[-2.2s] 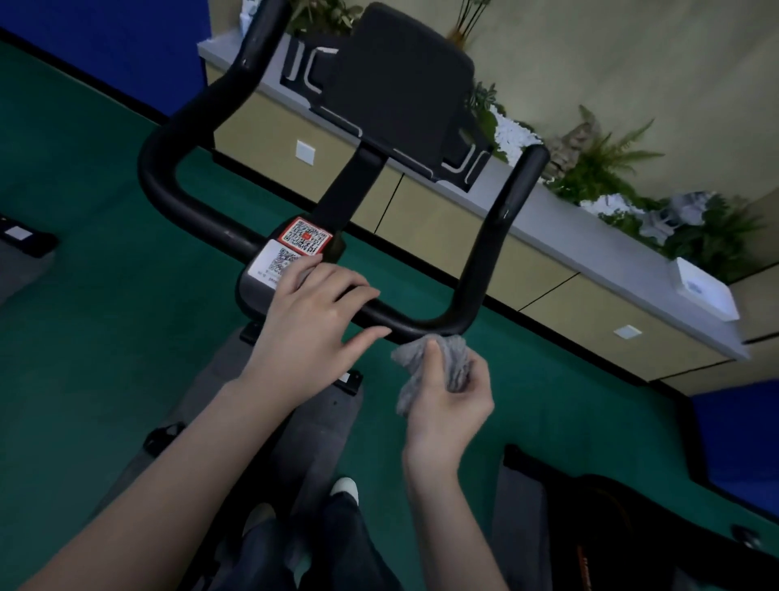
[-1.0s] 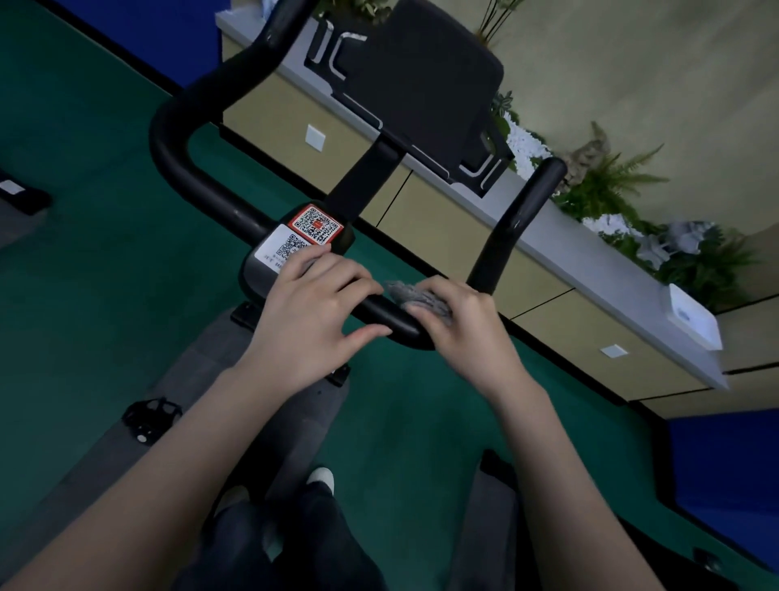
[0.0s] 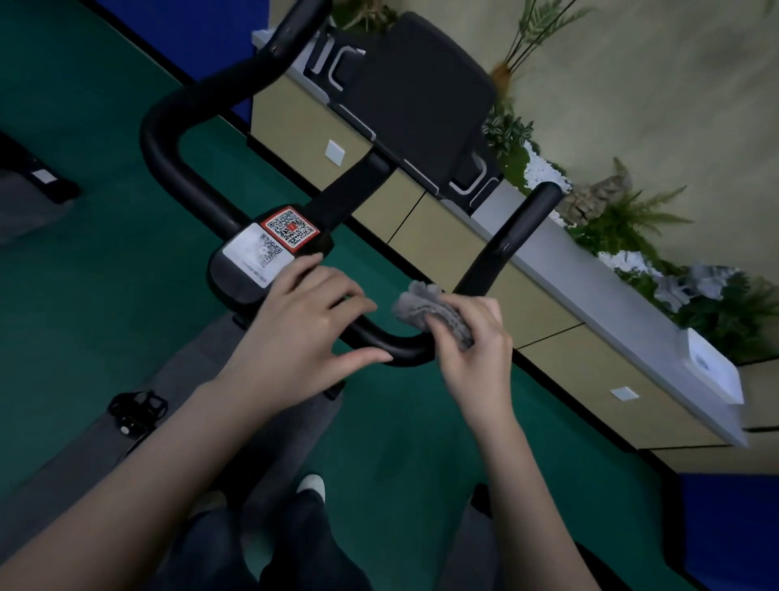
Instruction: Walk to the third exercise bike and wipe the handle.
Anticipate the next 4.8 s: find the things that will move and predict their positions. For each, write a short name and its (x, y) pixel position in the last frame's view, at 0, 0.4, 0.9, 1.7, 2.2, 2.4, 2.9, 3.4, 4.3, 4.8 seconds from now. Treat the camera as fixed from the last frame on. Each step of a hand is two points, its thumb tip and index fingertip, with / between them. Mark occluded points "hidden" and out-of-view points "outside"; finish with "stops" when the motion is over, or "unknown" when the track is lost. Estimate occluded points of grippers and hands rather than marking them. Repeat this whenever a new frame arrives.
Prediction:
gray cleaning cloth: (432, 312) (471, 300) (481, 327) (467, 322) (443, 358) (449, 349) (448, 350) (478, 336) (450, 270) (474, 258)
left hand: (392, 350)/(369, 305) (432, 358)/(416, 333) (439, 357)/(420, 333) (442, 356)/(425, 333) (443, 357)/(426, 331) (443, 356)/(428, 332) (443, 357)/(425, 333) (467, 345)/(438, 316) (462, 347)/(439, 319) (494, 316)/(456, 291)
right hand: (431, 315)/(431, 298) (476, 307)/(485, 294) (482, 325)/(494, 321) (470, 318)/(465, 314) (445, 343)/(439, 340) (446, 333)/(445, 331) (447, 332)/(447, 338) (486, 319)/(491, 312) (446, 262)/(438, 257) (486, 260)/(476, 242)

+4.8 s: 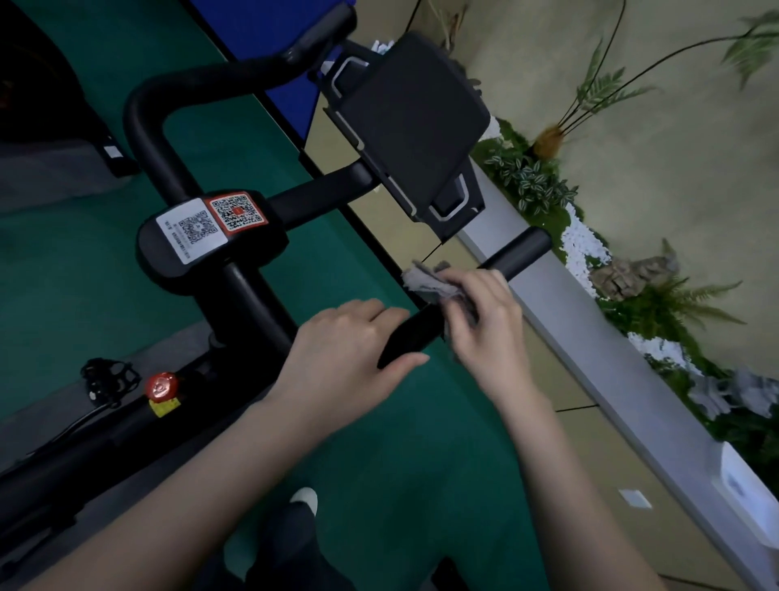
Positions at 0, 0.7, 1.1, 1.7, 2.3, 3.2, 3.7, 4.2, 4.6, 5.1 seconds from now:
gray cleaning cloth: (438, 289) (482, 297) (510, 282) (488, 299) (543, 249) (494, 248) (557, 230) (553, 268) (477, 320) (505, 305)
left hand: (430, 352)/(406, 320) (441, 330)/(435, 296) (446, 330)/(436, 298) (449, 328)/(436, 298) (452, 331)/(438, 299) (446, 328)/(436, 300) (497, 296)/(489, 249) (487, 295)/(492, 251) (476, 306)/(481, 260) (471, 303)/(480, 265)
right hand: (452, 294)/(443, 272) (487, 303)/(501, 285) (518, 291)/(527, 275) (488, 292)/(499, 293) (549, 242)/(562, 234) (468, 249)/(476, 243) (547, 207)/(547, 206) (557, 243)/(559, 241) (478, 300)/(476, 279) (515, 284)/(517, 274)

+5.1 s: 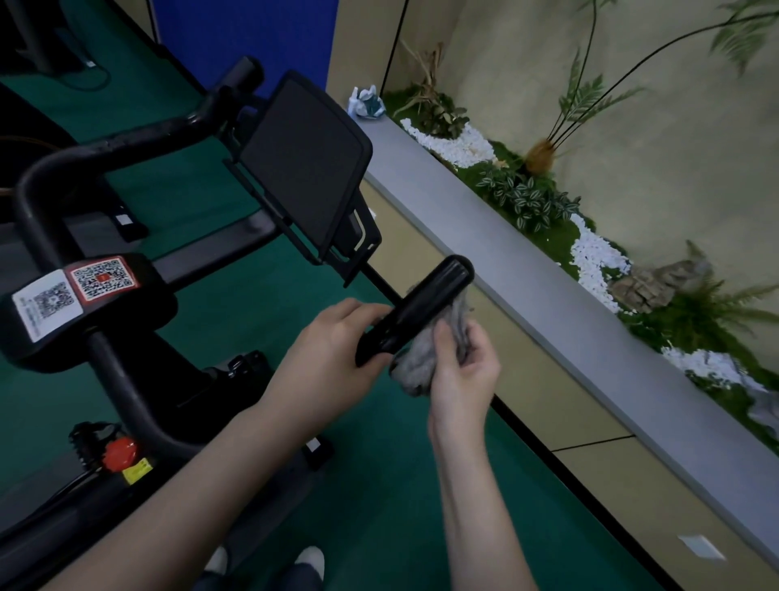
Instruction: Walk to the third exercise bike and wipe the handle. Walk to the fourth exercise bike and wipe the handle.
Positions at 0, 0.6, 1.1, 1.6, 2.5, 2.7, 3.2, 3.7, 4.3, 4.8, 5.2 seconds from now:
gray cleaning cloth: (431, 349) (422, 397) (510, 503) outside (659, 359) (628, 319) (594, 241) (548, 200) (438, 127) (338, 76) (281, 42)
left hand: (388, 351)/(396, 306) (389, 353)/(394, 301) (456, 443)/(469, 396) (555, 535)/(548, 476) (562, 354)/(544, 317) (549, 322)/(518, 295) (514, 270)/(488, 254) (498, 239)/(464, 239) (408, 173)/(380, 178) (328, 134)/(297, 147) (285, 95)/(254, 114)
right hand: (442, 323)/(439, 312) (434, 386)/(436, 369) (526, 490)/(532, 475) outside (663, 345)/(666, 338) (631, 305)/(630, 301) (591, 230)/(593, 227) (542, 191)/(544, 187) (432, 117)/(432, 114) (328, 68)/(329, 63) (270, 34)/(269, 30)

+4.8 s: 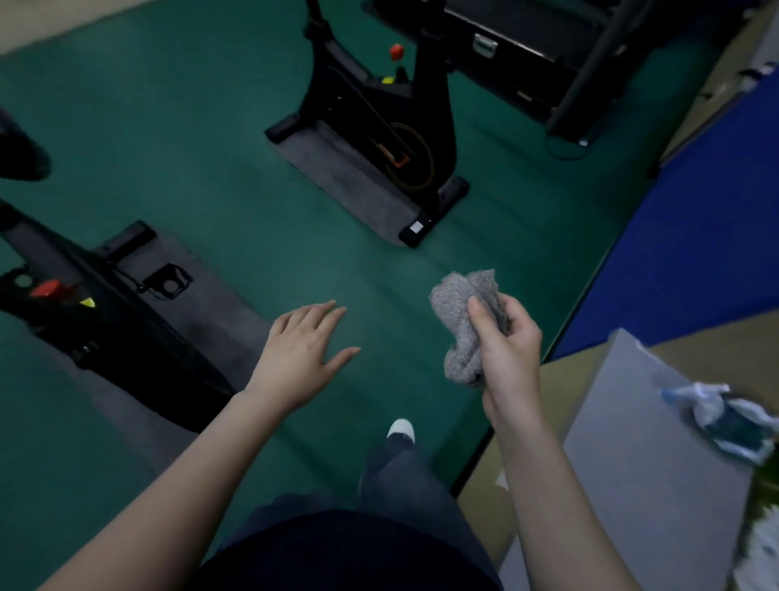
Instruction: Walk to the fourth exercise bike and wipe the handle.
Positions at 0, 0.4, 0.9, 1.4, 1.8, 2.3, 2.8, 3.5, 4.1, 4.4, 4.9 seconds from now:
gray cleaning cloth: (466, 323) (499, 217) (415, 119) (315, 51) outside outside outside outside outside outside outside
left hand: (356, 348)/(338, 313) (407, 262)/(373, 244) (345, 162)/(311, 156) (267, 133)/(228, 127) (244, 61)/(205, 80) (171, 59)/(137, 94) (75, 59)/(48, 104) (15, 38)/(34, 106) (38, 48)/(74, 127) (53, 97)/(88, 161) outside/(38, 195)
right hand: (471, 300)/(472, 295) (498, 197)/(499, 192) (411, 103)/(408, 97) (305, 40)/(302, 34) outside outside outside outside outside outside outside

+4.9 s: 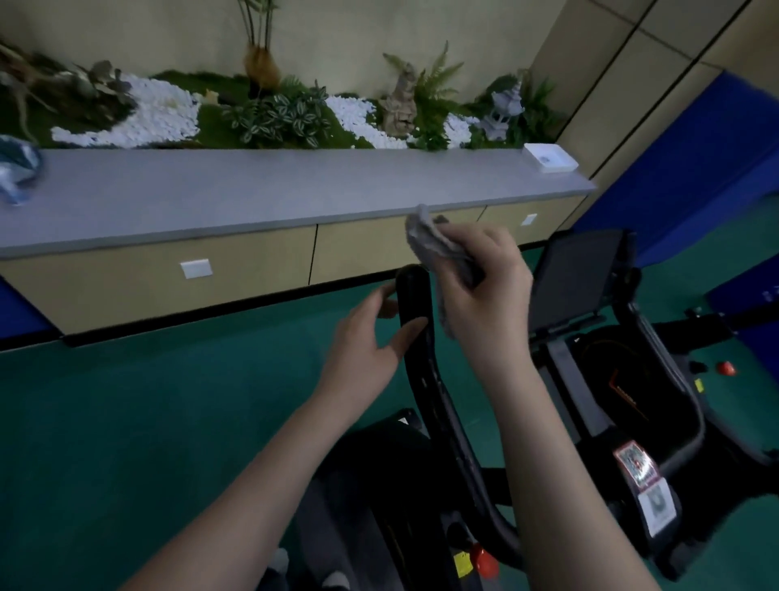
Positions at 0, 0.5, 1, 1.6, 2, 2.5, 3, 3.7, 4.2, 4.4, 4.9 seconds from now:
gray cleaning cloth: (438, 253) (425, 278) (437, 299) (435, 308) (440, 340) (429, 281) (379, 329) (386, 318) (395, 248) (415, 268) (439, 360)
left hand: (426, 319)/(403, 283) (421, 320)/(406, 283) (415, 350)/(411, 317) (405, 353)/(404, 321) (415, 358)/(415, 334) (414, 357)/(410, 338) (416, 374)/(413, 368) (417, 372)/(413, 369) (413, 332)/(409, 325) (419, 328)/(412, 319) (411, 325)/(414, 321)
right hand: (441, 256)/(435, 232) (430, 269)/(420, 252) (442, 299)/(441, 278) (437, 277)/(422, 294) (444, 320)/(429, 333) (430, 280)/(431, 259) (380, 326)/(375, 319) (371, 316)/(373, 312) (384, 235)/(384, 240) (423, 247)/(416, 264) (438, 348)/(436, 369)

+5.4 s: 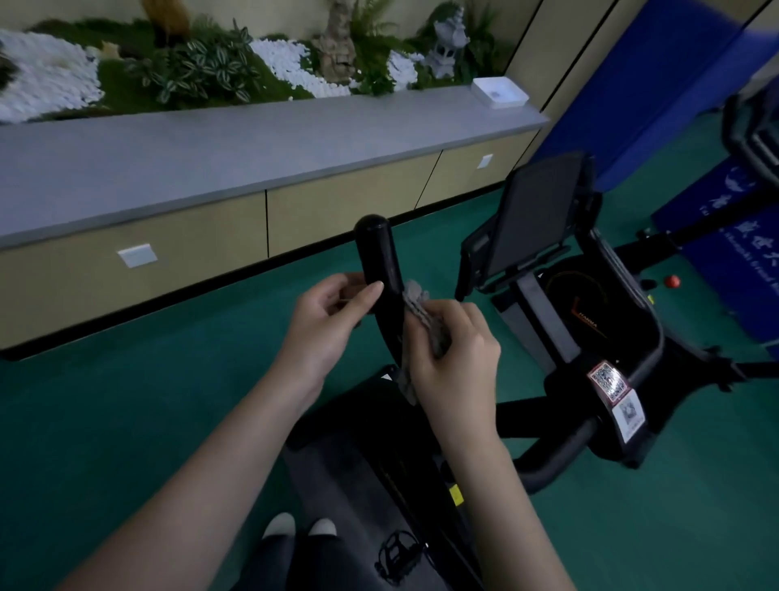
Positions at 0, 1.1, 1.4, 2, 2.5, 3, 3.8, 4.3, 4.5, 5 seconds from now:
gray cleaning cloth: (419, 329) (401, 318) (429, 358) (430, 351) (446, 385) (458, 397) (425, 414) (359, 370) (360, 374) (368, 375)
left hand: (378, 283)/(382, 280) (379, 288)/(380, 278) (351, 313)/(358, 302) (383, 330)/(403, 299) (387, 331)/(403, 302) (389, 329)/(405, 299) stops
right hand: (416, 315)/(421, 308) (394, 324)/(405, 316) (426, 361)/(440, 359) (435, 315)/(426, 318) (442, 342)/(432, 357) (460, 400)/(477, 392) (421, 408)/(444, 419) (384, 354)/(375, 360) (386, 359)/(372, 366) (402, 370)/(385, 388)

